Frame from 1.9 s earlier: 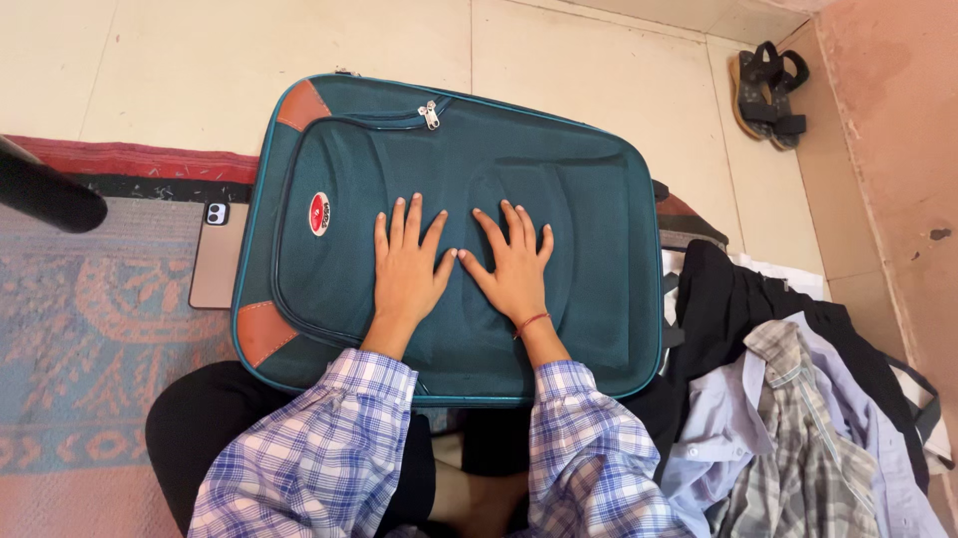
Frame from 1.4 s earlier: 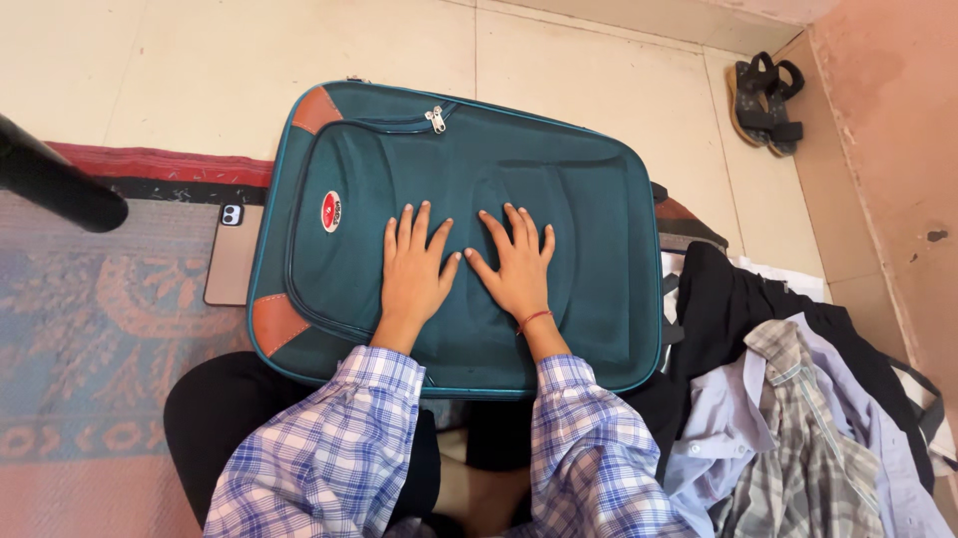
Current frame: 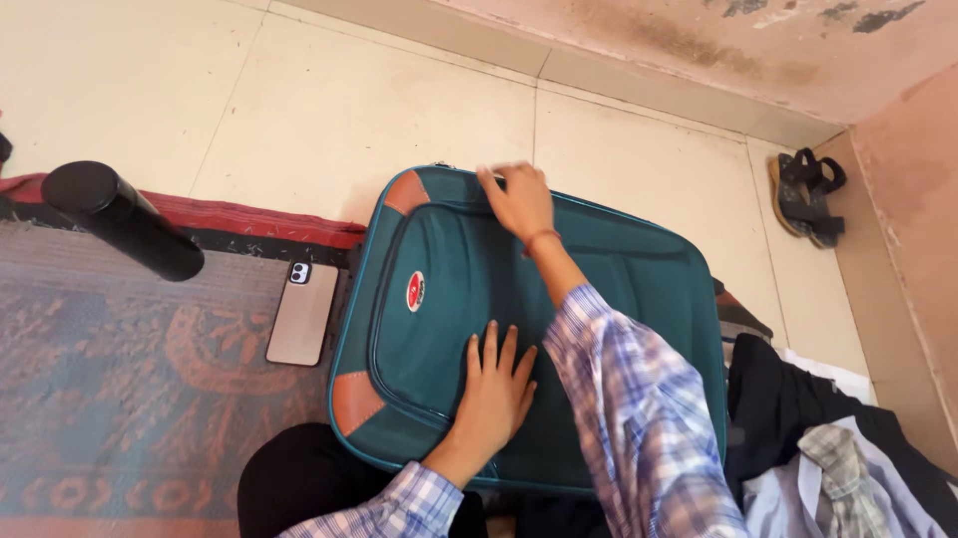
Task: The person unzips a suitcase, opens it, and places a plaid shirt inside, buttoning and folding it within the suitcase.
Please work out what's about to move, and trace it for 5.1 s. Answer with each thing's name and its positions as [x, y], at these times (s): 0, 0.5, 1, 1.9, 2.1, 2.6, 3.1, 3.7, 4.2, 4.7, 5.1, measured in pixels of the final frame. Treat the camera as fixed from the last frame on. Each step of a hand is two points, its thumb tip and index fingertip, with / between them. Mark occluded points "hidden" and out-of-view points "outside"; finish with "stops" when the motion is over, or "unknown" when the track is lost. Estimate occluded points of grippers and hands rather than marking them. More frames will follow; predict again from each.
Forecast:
teal fabric suitcase: [524, 329] [524, 329] [524, 329] [524, 329] [524, 329] [524, 329] [524, 329] [524, 329] [524, 329] [510, 293] [516, 289]
left hand: [534, 383]/[531, 345] [547, 401]/[536, 365] [544, 405]/[531, 371] [554, 407]/[544, 366] [550, 416]/[530, 405] [577, 421]/[574, 367] [505, 369]/[550, 349] [537, 382]/[532, 344] [446, 503]/[442, 472] [334, 280]/[314, 256] [319, 248]/[311, 236]
right hand: [480, 172]/[491, 173] [442, 168]/[446, 178] [440, 167]/[443, 175] [425, 167]/[456, 178] [432, 172]/[460, 171] [429, 165]/[428, 162] [359, 239]/[359, 234] [299, 361]/[301, 353] [305, 351]/[291, 339] [297, 370]/[282, 345] [287, 340]/[281, 321]

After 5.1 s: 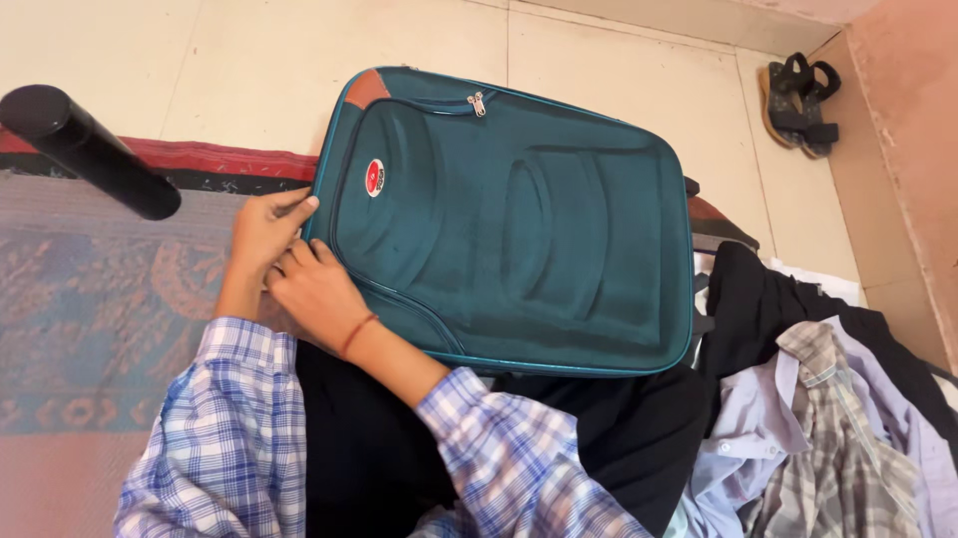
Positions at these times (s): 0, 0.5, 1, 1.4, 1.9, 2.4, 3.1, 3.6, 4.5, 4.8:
teal fabric suitcase: [501, 229] [500, 234] [490, 233] [482, 235] [481, 244] [479, 238] [468, 235] [466, 254] [491, 266] [502, 261]
left hand: [311, 205]/[303, 195] [312, 219]/[315, 199] [303, 214]/[303, 194] [318, 273]/[296, 238] [421, 388]/[418, 322] [432, 385]/[424, 328] [528, 404]/[538, 361] [546, 416]/[542, 370] [557, 418]/[556, 373] [564, 415]/[561, 374]
right hand: [283, 291]/[276, 273] [289, 341]/[285, 328] [430, 401]/[410, 391] [411, 412]/[406, 395] [471, 405]/[457, 387] [548, 406]/[555, 397] [632, 404]/[641, 426] [689, 281]/[701, 290] [668, 177]/[663, 172] [675, 171]/[667, 179]

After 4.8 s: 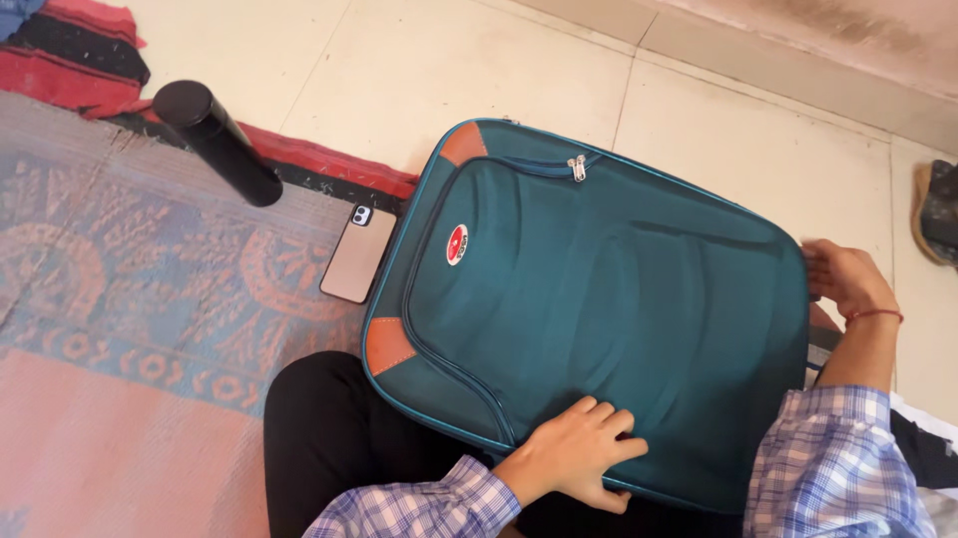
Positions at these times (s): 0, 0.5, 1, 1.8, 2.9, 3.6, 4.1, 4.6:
teal fabric suitcase: [584, 311] [581, 313] [591, 319] [607, 274] [597, 296] [598, 301] [606, 300] [589, 296]
left hand: [626, 499]/[631, 453] [637, 503]/[640, 458] [639, 510]/[648, 459] [656, 464]/[665, 406] [522, 412]/[547, 389] [523, 409]/[546, 391] [532, 272]/[504, 288] [432, 237]/[408, 189]
right hand: [803, 249]/[791, 256] [786, 217]/[795, 205] [720, 186]/[716, 183] [632, 265]/[662, 224] [638, 447]/[624, 403] [804, 482]/[859, 453] [922, 299]/outside outside

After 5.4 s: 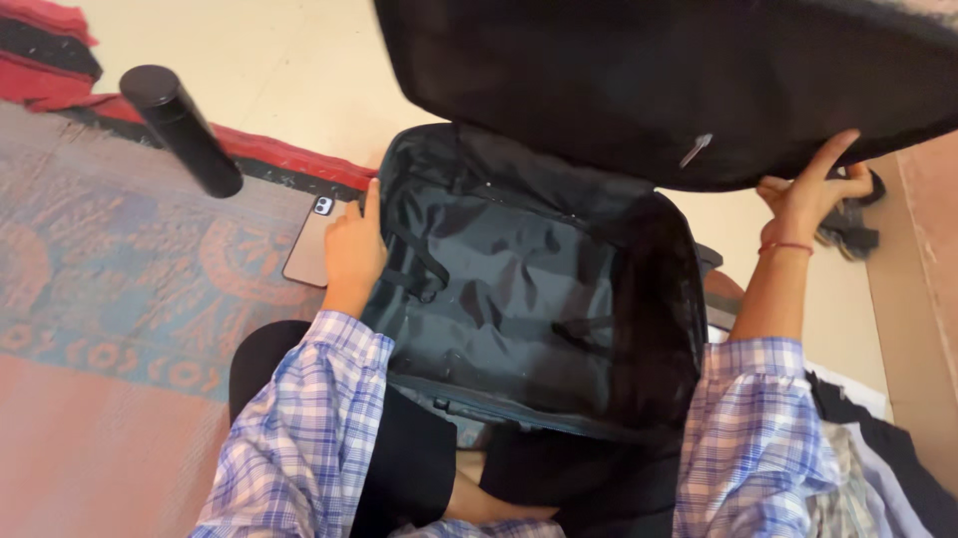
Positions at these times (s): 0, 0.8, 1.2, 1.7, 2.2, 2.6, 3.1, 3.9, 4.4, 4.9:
teal fabric suitcase: [527, 276] [528, 281] [536, 290] [545, 302] [544, 334] [576, 353] [577, 314] stops
gray plaid shirt: [850, 486] [850, 486] [850, 486] [850, 486] [850, 486] [850, 486] [850, 486] outside outside outside
left hand: [372, 232]/[370, 179] [374, 235]/[381, 178] [373, 240]/[381, 186] [397, 281]/[403, 234] [477, 406]/[460, 385] [574, 471]/[588, 444] [586, 467]/[578, 441] [605, 473]/[601, 447] outside outside
right hand: [849, 137]/[849, 155] [650, 241]/[670, 207] [655, 304]/[665, 274] [671, 402]/[678, 382] [594, 501]/[612, 476] [543, 519]/[577, 485] outside outside outside outside

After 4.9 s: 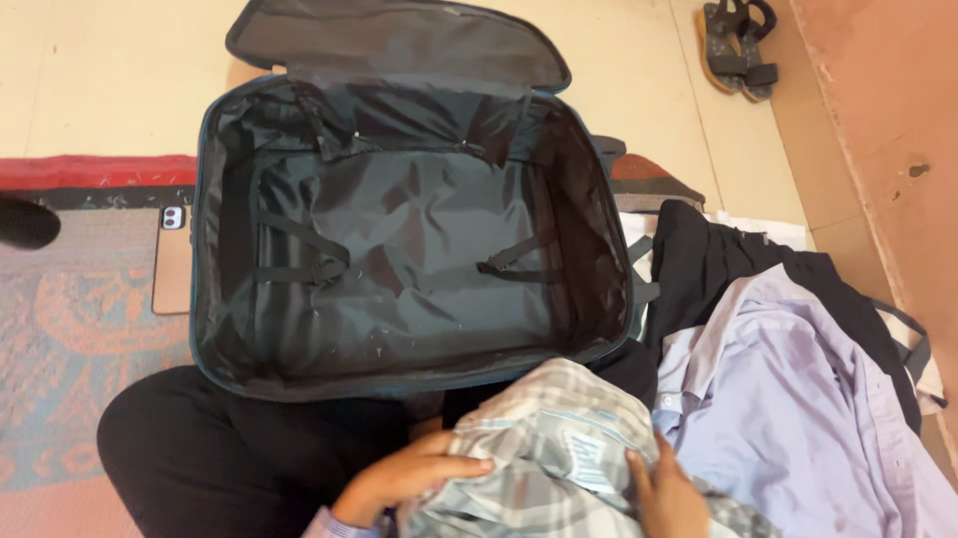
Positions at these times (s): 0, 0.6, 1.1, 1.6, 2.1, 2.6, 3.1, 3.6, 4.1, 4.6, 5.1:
gray plaid shirt: [557, 463] [390, 337] [451, 334] [452, 344] [442, 347] [440, 358] [434, 353] [434, 342] [432, 322] [446, 363] [447, 369]
left hand: [485, 467]/[480, 468] [242, 269]/[242, 266] [353, 175]/[345, 153] [361, 199]/[353, 182] [395, 225]/[388, 210] [416, 271]/[419, 226] [374, 213]/[368, 222] [345, 228]/[332, 206] [318, 189]/[296, 207] [423, 261]/[420, 238] [419, 276]/[422, 251]
right hand: [632, 456]/[661, 431] [580, 244]/[590, 210] [492, 195]/[509, 202] [501, 223]/[522, 224] [493, 220]/[498, 210] [452, 213]/[451, 212] [490, 210]/[486, 197] [540, 211]/[553, 204] [554, 180]/[569, 185] [473, 233]/[480, 218] [454, 269]/[452, 256]

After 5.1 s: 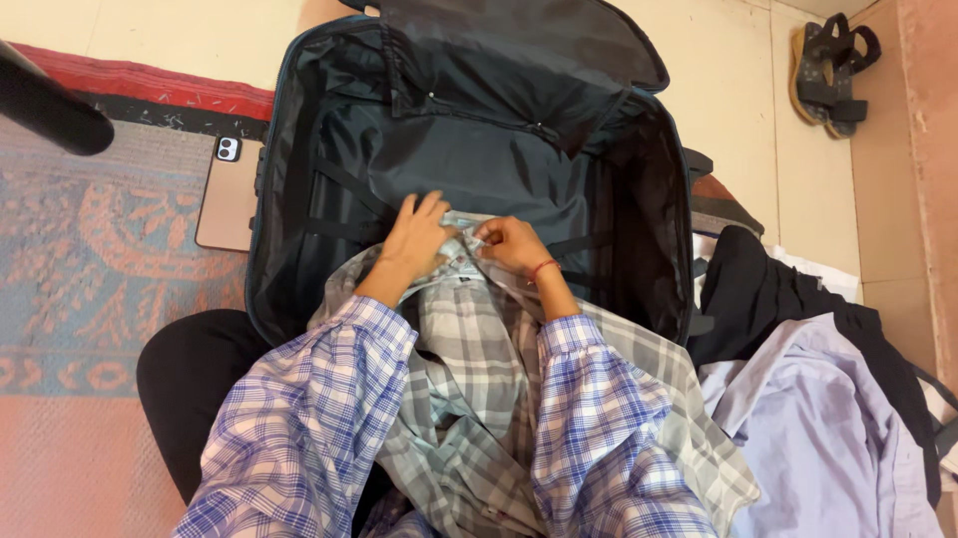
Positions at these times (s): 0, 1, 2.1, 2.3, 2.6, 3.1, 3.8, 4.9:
left hand: [444, 256]/[451, 230] [459, 229]/[452, 221] [449, 242]/[452, 228] [454, 235]/[453, 225] [464, 224]/[456, 212] [461, 218]/[463, 198] [465, 223]/[469, 191] [459, 217]/[454, 211]
right hand: [481, 255]/[480, 240] [469, 227]/[470, 214] [458, 244]/[466, 228] [461, 238]/[468, 224] [464, 228]/[469, 218] [472, 220]/[470, 205] [484, 211]/[478, 202] [471, 213]/[472, 206]

